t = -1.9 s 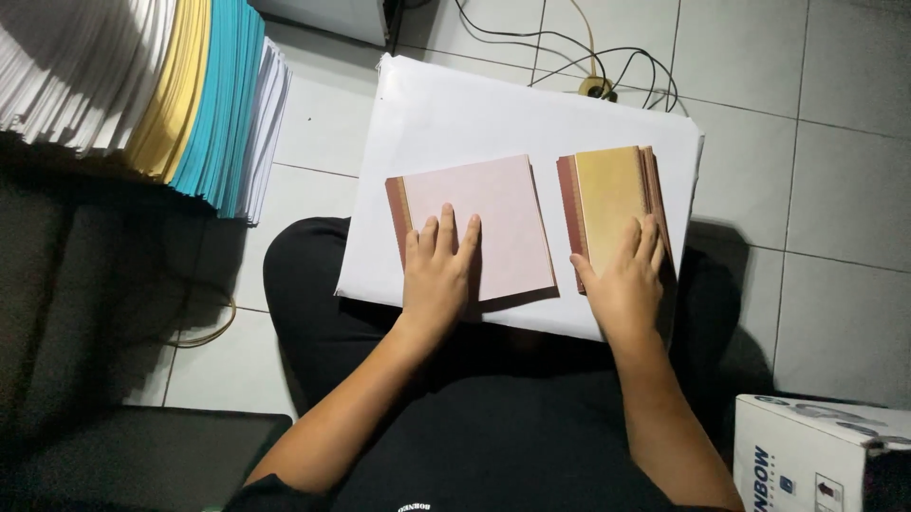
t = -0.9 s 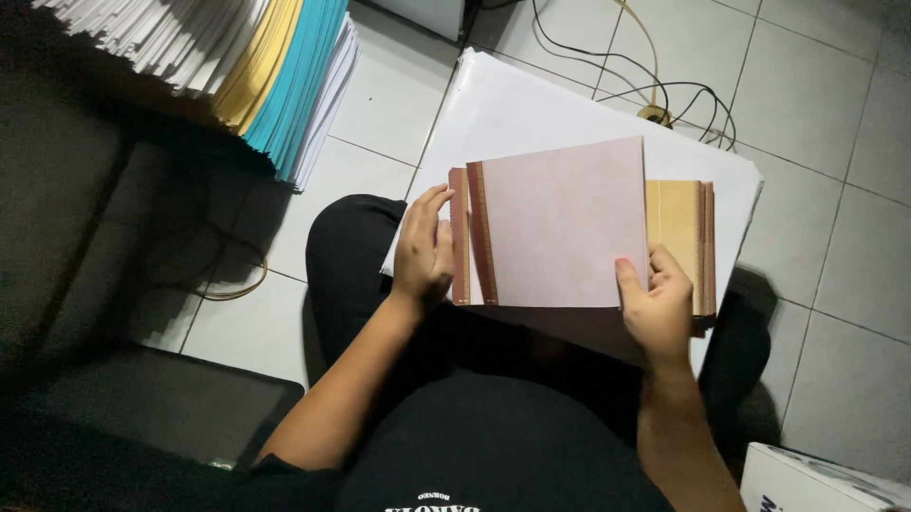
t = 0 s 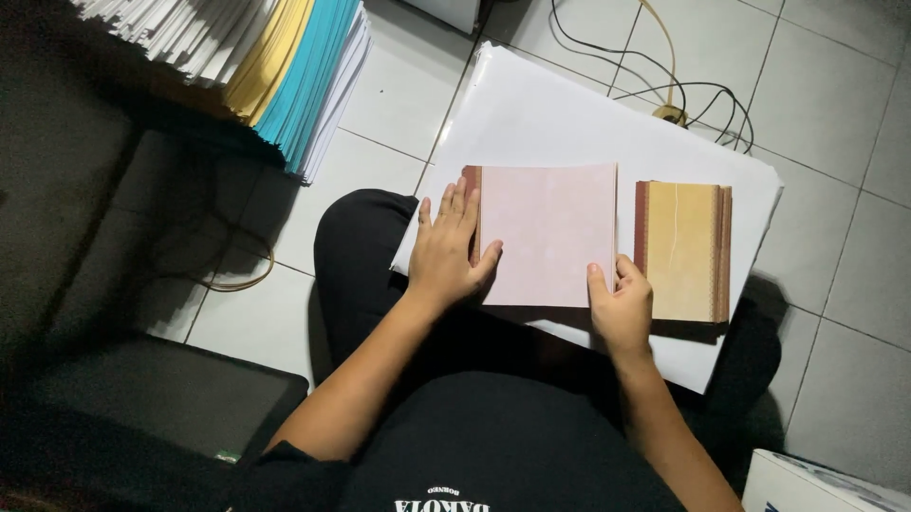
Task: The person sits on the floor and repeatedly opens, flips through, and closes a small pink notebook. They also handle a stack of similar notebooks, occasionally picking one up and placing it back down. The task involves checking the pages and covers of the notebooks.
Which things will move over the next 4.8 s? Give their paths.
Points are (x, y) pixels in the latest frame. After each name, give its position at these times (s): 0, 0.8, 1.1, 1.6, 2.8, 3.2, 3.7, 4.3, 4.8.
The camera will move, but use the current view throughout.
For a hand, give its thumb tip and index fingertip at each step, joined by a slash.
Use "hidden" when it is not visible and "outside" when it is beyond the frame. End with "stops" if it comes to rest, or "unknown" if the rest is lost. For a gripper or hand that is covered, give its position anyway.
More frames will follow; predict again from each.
yellow and pink cover sheet: (680, 252) (680, 252) (680, 252) (680, 252) (680, 252) (680, 252) (693, 251) (576, 216) (540, 231)
left hand: (500, 244)/(476, 189) (503, 245)/(474, 187) (501, 246)/(474, 189) (546, 207)/(547, 164) (544, 212)/(536, 167) (542, 216)/(536, 169) (519, 216)/(522, 183) (455, 223)/(456, 181) (498, 244)/(480, 188)
right hand: (595, 264)/(594, 259) (535, 225)/(528, 185) (562, 243)/(570, 202) (561, 245)/(569, 201) (557, 254)/(571, 214) (626, 286)/(685, 253) (724, 283)/(719, 276) (626, 264)/(639, 239) (597, 268)/(615, 241)

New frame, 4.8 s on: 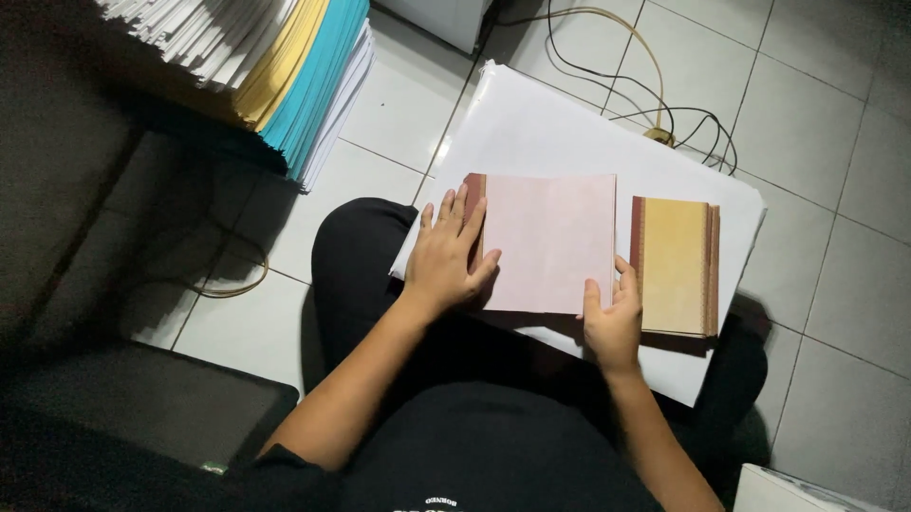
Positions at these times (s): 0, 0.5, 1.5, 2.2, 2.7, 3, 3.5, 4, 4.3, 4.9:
yellow and pink cover sheet: (673, 266) (673, 266) (673, 266) (673, 266) (673, 266) (673, 266) (673, 266) (673, 266) (673, 266) (713, 253)
left hand: (499, 254)/(483, 200) (500, 255)/(485, 201) (544, 247)/(556, 211) (531, 209)/(531, 170) (534, 212)/(534, 172) (538, 214)/(536, 173) (554, 230)/(548, 186) (548, 271)/(551, 222) (544, 275)/(550, 226) (499, 251)/(514, 223)
right hand: (593, 281)/(610, 255) (589, 281)/(609, 253) (557, 252)/(568, 213) (546, 234)/(561, 193) (544, 228)/(550, 187) (569, 255)/(591, 219) (567, 255)/(588, 219) (576, 260)/(590, 228) (616, 298)/(678, 272) (775, 292)/(767, 313)

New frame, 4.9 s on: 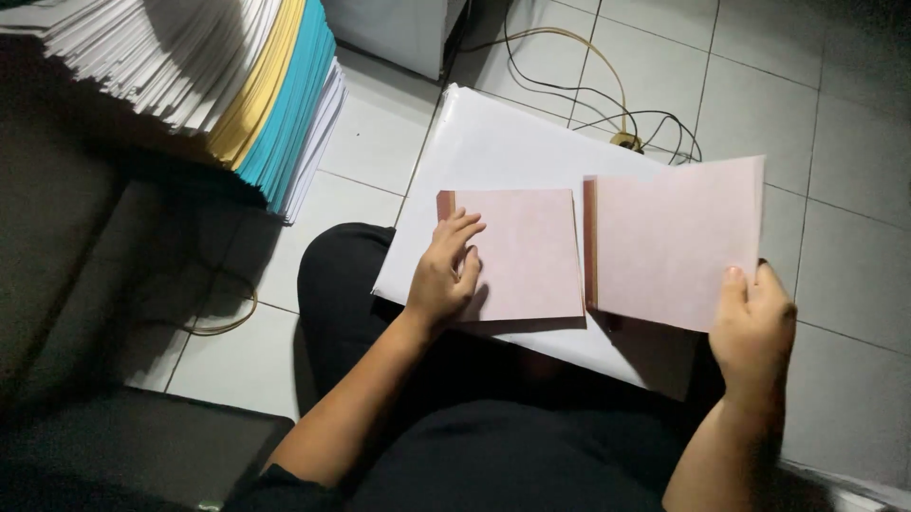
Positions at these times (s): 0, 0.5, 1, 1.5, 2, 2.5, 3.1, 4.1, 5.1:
yellow and pink cover sheet: (675, 243) (518, 249) stops
left hand: (472, 257)/(483, 229) (441, 239)/(437, 203) (480, 259)/(457, 206) (482, 259)/(458, 206) (488, 260)/(502, 227) (483, 260)/(495, 222) (504, 223)/(504, 182) (521, 226)/(518, 184) (515, 228)/(519, 184)
right hand: (737, 276)/(732, 297) (567, 267)/(573, 255) (566, 268)/(572, 252) (550, 269)/(568, 237) (529, 253)/(519, 228) (531, 267)/(540, 226) (517, 279)/(513, 238) (538, 258)/(550, 219) (663, 289)/(662, 270)

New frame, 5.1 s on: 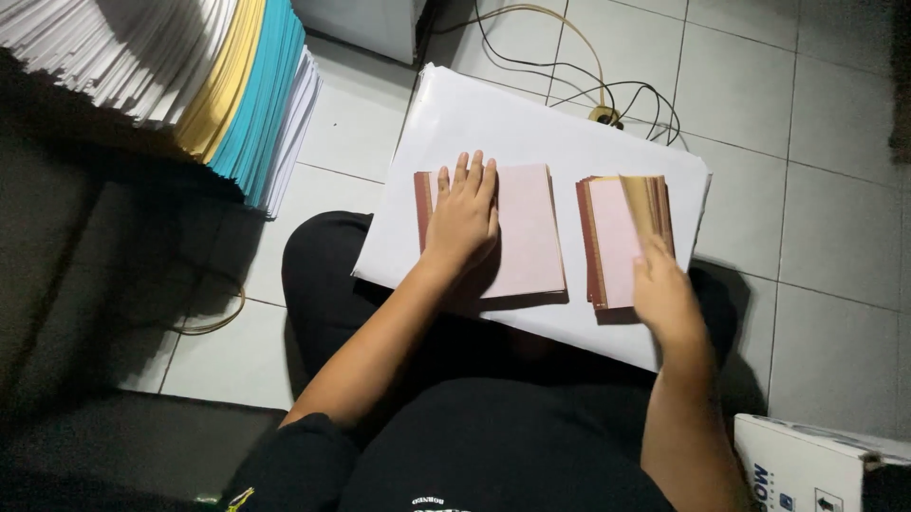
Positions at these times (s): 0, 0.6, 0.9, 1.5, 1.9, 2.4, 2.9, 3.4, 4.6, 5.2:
yellow and pink cover sheet: (631, 239) (513, 213) (489, 226) stops
left hand: (492, 206)/(494, 161) (420, 223)/(411, 186) (452, 237)/(427, 187) (461, 243)/(428, 191) (464, 249)/(427, 191) (477, 213)/(478, 175) (474, 204)/(479, 166) (474, 209)/(484, 170) (482, 227)/(482, 188) (470, 229)/(466, 196)
right hand: (641, 259)/(641, 240) (563, 241)/(567, 230) (550, 246)/(550, 237) (547, 248)/(548, 238) (528, 244)/(532, 202) (499, 242)/(494, 199) (489, 212)/(484, 173) (501, 310)/(513, 253) (565, 253)/(586, 214) (678, 256)/(671, 262)

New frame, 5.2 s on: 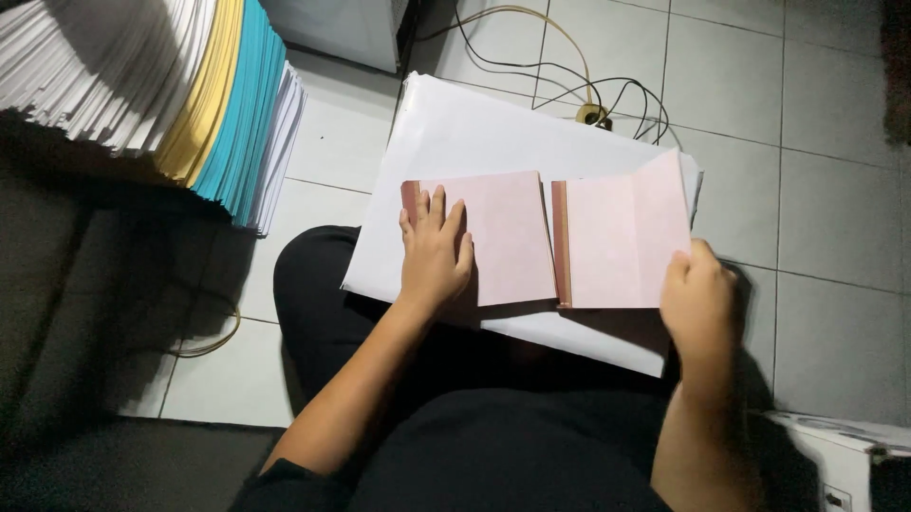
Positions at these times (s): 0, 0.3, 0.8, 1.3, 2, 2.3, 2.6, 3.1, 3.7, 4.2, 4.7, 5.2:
yellow and pink cover sheet: (626, 239) (636, 213) (495, 236) (495, 237) (489, 238) (489, 238) (489, 238) (489, 238) (489, 238) (489, 238) (489, 238) hidden
yellow and pink cover sheet: hidden hidden (635, 243) (635, 243) (635, 243) (635, 243) (635, 243) (635, 243) (635, 243) (629, 240) (682, 215) (518, 235)
left hand: (468, 236)/(463, 202) (418, 228)/(419, 192) (454, 237)/(425, 193) (460, 237)/(428, 191) (475, 237)/(489, 200) (468, 238)/(485, 204) (479, 244)/(493, 194) (477, 217)/(491, 177) (501, 257)/(508, 214) (499, 255)/(506, 213) (465, 250)/(469, 211) (434, 230)/(424, 192)
right hand: (685, 256)/(678, 263) (679, 256)/(688, 243) (553, 253)/(554, 239) (555, 256)/(557, 242) (510, 247)/(506, 218) (492, 220)/(491, 182) (508, 258)/(512, 215) (503, 239)/(501, 197) (508, 262)/(522, 216) (587, 271)/(640, 242) (751, 254)/(740, 274) (573, 253)/(577, 230)

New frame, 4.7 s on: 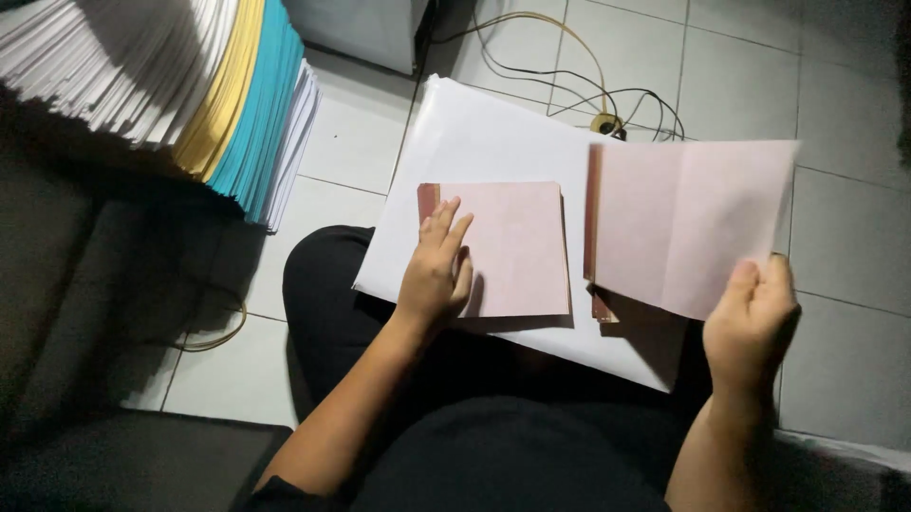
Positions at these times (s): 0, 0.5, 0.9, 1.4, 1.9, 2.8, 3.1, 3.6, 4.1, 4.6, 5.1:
stack of unfolded pink covers: (494, 250) (494, 250) (494, 250) (494, 250) (494, 250) (494, 250) (492, 259) (441, 266) (529, 268) (517, 294) (530, 272)
yellow and pink cover sheet: (680, 225) (517, 242) (506, 244) (495, 248) (495, 248) (495, 248) (493, 251) (443, 258) (528, 263) (516, 286) (529, 274)
left hand: (464, 256)/(468, 218) (433, 235)/(423, 197) (457, 243)/(431, 196) (460, 246)/(441, 201) (457, 246)/(439, 203) (492, 217)/(504, 178) (471, 210)/(466, 159) (393, 218)/(380, 200) (472, 268)/(453, 225) (468, 274)/(472, 248) (458, 274)/(449, 264)
right hand: (749, 265)/(738, 285) (572, 262)/(575, 239) (562, 261)/(569, 237) (506, 268)/(508, 234) (506, 265)/(498, 223) (502, 275)/(501, 232) (532, 252)/(553, 213) (497, 252)/(523, 219) (573, 275)/(592, 235) (544, 288)/(558, 225) (590, 271)/(597, 261)

